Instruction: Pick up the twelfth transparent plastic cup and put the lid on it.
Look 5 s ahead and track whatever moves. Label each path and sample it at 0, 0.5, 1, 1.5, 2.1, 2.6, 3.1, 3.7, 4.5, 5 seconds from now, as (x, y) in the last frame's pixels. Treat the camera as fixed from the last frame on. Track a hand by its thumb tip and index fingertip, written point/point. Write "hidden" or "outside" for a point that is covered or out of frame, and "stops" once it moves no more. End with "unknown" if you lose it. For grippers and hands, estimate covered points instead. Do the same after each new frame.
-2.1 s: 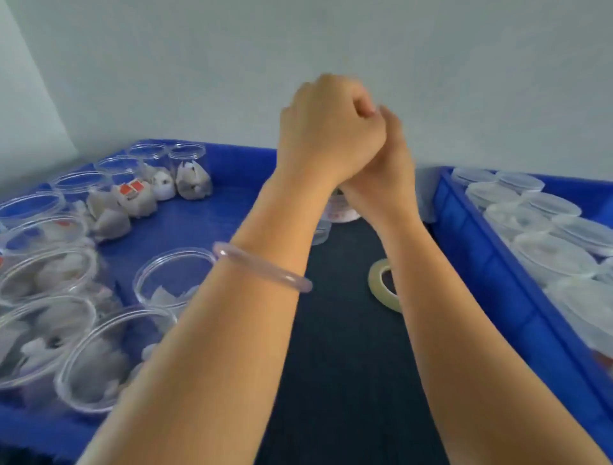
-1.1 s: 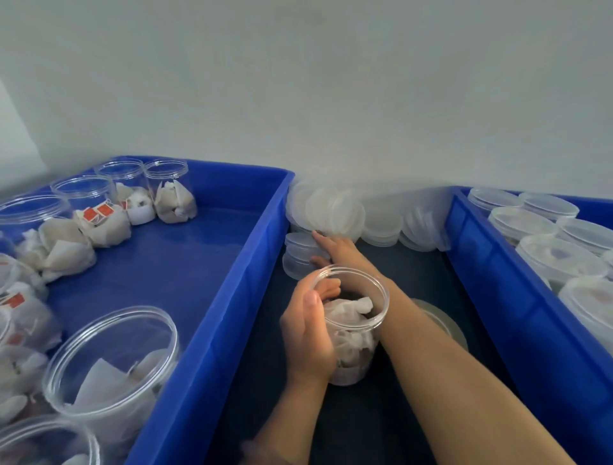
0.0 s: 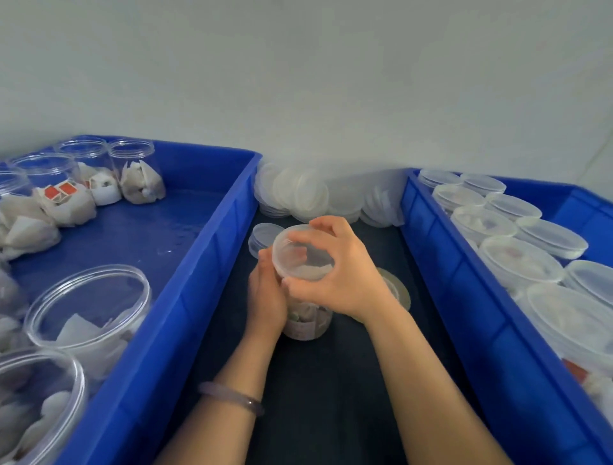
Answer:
clear plastic cup with white packets: (306, 295) (308, 295) (307, 295) (307, 301) (306, 302) (310, 308) (309, 306) (310, 310) (312, 308) (317, 305)
translucent round plastic lid: (306, 252) (307, 251) (305, 253) (311, 252) (302, 258) (304, 262) (304, 261) (306, 264) (305, 268) (314, 267)
left hand: (260, 247)/(301, 254) (265, 242)/(306, 249) (262, 244)/(311, 247) (265, 243)/(310, 247) (264, 245)/(313, 250) (265, 252)/(309, 271) (265, 250)/(309, 273) (267, 251)/(311, 279) (297, 262)/(305, 261) (273, 252)/(313, 259)
right hand: (285, 282)/(286, 235) (288, 282)/(289, 234) (293, 286)/(282, 234) (287, 274)/(288, 219) (277, 280)/(269, 237) (284, 289)/(265, 249) (278, 276)/(272, 237) (284, 289)/(268, 248) (273, 287)/(261, 260) (311, 292)/(318, 228)

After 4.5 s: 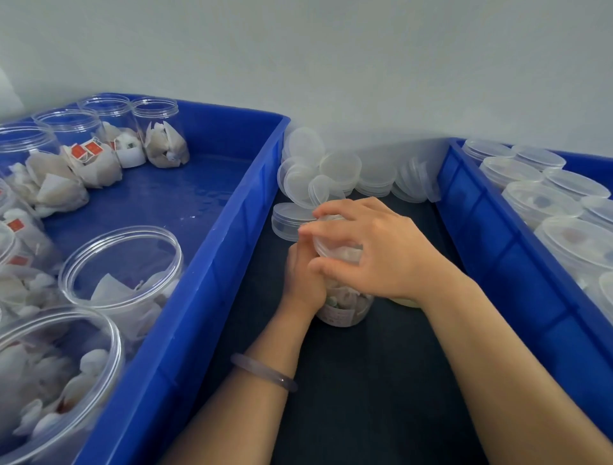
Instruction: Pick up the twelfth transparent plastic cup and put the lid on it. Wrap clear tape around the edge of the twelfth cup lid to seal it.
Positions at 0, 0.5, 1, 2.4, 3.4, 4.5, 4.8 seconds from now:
clear plastic cup with white packets: (343, 283) (348, 280) (341, 281) (342, 255) (342, 255) (341, 278) (340, 278)
translucent round plastic lid: (343, 240) (354, 239) (345, 236) (348, 221) (348, 221) (338, 229) (337, 230)
roll of clear tape: (408, 292) (408, 292) (408, 292) (438, 283) (436, 277) (411, 251) (410, 250)
left hand: (331, 234)/(340, 232) (306, 222)/(347, 231) (305, 221)/(350, 232) (415, 290)/(406, 240) (396, 276)/(396, 282) (385, 280)/(325, 213) (386, 278)/(323, 213)
right hand: (308, 259)/(294, 229) (352, 265)/(358, 197) (306, 259)/(316, 208) (414, 332)/(410, 283) (406, 285)/(399, 279) (366, 248)/(371, 262) (365, 249)/(371, 265)

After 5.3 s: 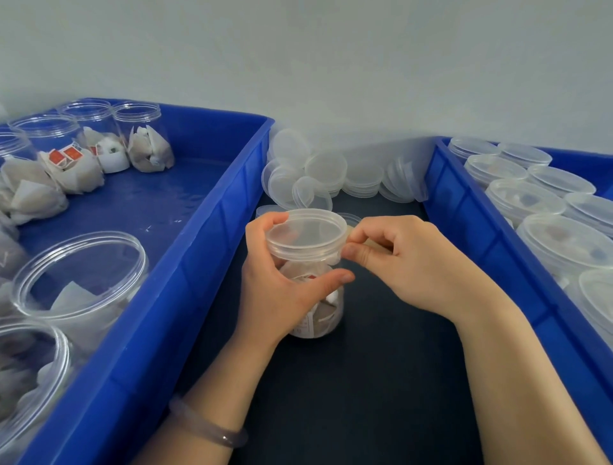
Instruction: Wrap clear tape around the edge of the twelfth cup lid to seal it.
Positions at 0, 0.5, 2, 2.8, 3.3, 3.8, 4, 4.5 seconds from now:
clear plastic cup with white packets: (312, 280) (310, 292) (326, 323) (307, 287) (313, 303) (323, 321) (320, 285) (305, 289)
translucent round plastic lid: (306, 231) (306, 235) (321, 249) (309, 232) (317, 238) (330, 251) (326, 231) (307, 231)
roll of clear tape: (372, 245) (379, 256) (409, 297) (372, 265) (383, 254) (427, 285) (398, 259) (377, 253)
left hand: (355, 277)/(294, 214) (339, 260)/(298, 218) (317, 269)/(315, 240) (345, 259)/(303, 220) (325, 255)/(324, 239) (325, 271)/(344, 246) (327, 239)/(312, 215) (321, 253)/(305, 224)
right hand: (337, 247)/(342, 263) (331, 248)/(341, 262) (361, 263)/(328, 249) (334, 258)/(325, 224) (365, 258)/(341, 222) (353, 267)/(335, 268) (329, 255)/(335, 243) (337, 263)/(330, 230)

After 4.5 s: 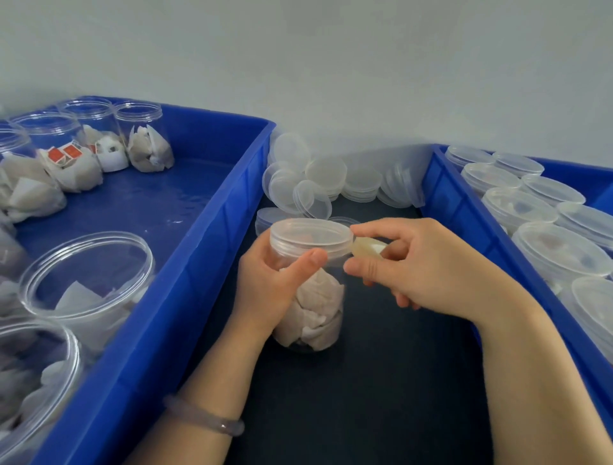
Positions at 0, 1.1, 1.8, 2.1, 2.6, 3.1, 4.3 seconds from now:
clear plastic cup with white packets: (309, 291) (316, 286) (310, 298) (317, 306) (317, 285) (313, 291) (319, 279)
translucent round plastic lid: (311, 235) (313, 237) (315, 243) (324, 253) (315, 241) (310, 236) (320, 239)
roll of clear tape: (381, 257) (385, 282) (382, 265) (401, 282) (391, 280) (384, 257) (384, 261)
left hand: (326, 256)/(308, 228) (343, 278)/(299, 213) (336, 263)/(314, 229) (338, 275)/(323, 233) (357, 291)/(288, 205) (338, 265)/(298, 217) (348, 284)/(299, 212)
right hand: (342, 266)/(335, 234) (314, 298)/(311, 232) (356, 267)/(333, 232) (349, 288)/(329, 233) (324, 296)/(318, 230) (355, 265)/(339, 213) (329, 271)/(319, 235)

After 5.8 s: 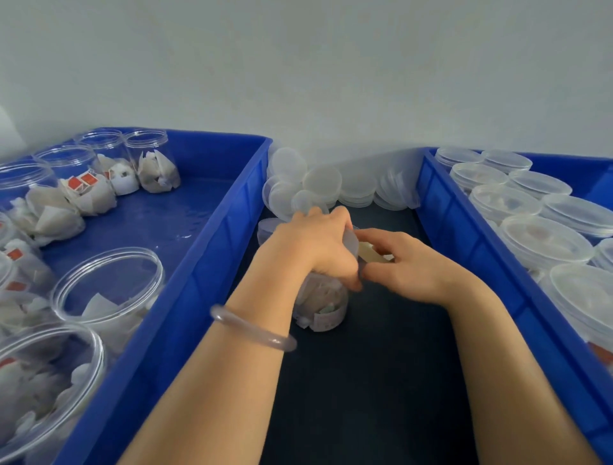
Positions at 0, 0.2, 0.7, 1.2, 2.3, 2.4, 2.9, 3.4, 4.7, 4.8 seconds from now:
clear plastic cup with white packets: (321, 286) (323, 286) (323, 291) hidden (308, 261) (308, 262) (308, 268) (312, 276) (306, 298) (316, 300)
translucent round plastic lid: (345, 240) (349, 239) hidden hidden (306, 226) (305, 227) (307, 233) (309, 238) (304, 261) (318, 267)
roll of clear tape: (378, 257) (375, 256) (379, 261) (383, 267) (379, 273) (376, 276) (382, 282) stops
left hand: (360, 281)/(353, 228) (354, 265)/(350, 230) (355, 243)/(353, 231) (358, 246)/(353, 235) (281, 222)/(277, 210) (308, 244)/(293, 222) (335, 287)/(303, 231) (332, 298)/(310, 240) (284, 214)/(308, 219) (303, 222)/(326, 227)
right hand: (354, 269)/(331, 232) (353, 267)/(341, 239) (365, 268)/(369, 274) (380, 275)/(377, 272) (336, 281)/(346, 250) (334, 290)/(345, 255) (335, 255)/(347, 231) (348, 252)/(343, 233) (329, 234)/(326, 223) (331, 234)/(333, 227)

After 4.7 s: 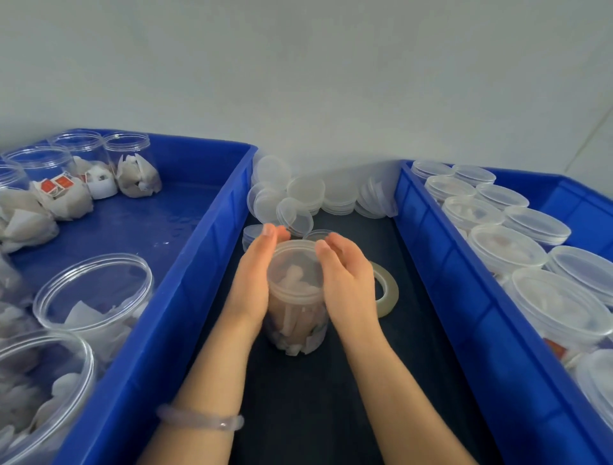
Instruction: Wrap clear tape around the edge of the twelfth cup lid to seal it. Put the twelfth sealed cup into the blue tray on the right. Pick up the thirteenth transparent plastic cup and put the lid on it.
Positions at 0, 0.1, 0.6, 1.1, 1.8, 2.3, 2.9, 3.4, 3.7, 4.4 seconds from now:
clear plastic cup with white packets: (297, 302) (307, 304) (370, 258) (560, 96) (529, 166) (517, 183) (518, 174) hidden hidden hidden
translucent round plastic lid: (296, 268) (309, 273) (374, 227) (577, 58) (532, 144) (523, 169) (523, 161) hidden hidden hidden
clear plastic cup with red-tagged packets: (53, 184) (53, 184) (53, 184) (53, 184) (53, 184) (53, 184) (53, 184) (53, 184) (47, 175) (152, 137)
left hand: (274, 222)/(295, 226) (291, 229)/(313, 235) (332, 206)/(363, 194) (528, 64)/(544, 50) (522, 145)/(512, 146) (505, 166)/(507, 169) (425, 135)/(430, 127) (142, 165)/(140, 163) (99, 189)/(50, 157) (142, 83)/(147, 65)
right hand: (316, 241)/(313, 231) (319, 242)/(319, 234) (392, 209)/(377, 186) (594, 58)/(578, 38) (550, 148)/(535, 134) (524, 178)/(515, 170) (434, 133)/(426, 125) (156, 161)/(146, 164) (101, 180)/(93, 180) (109, 125)/(166, 83)

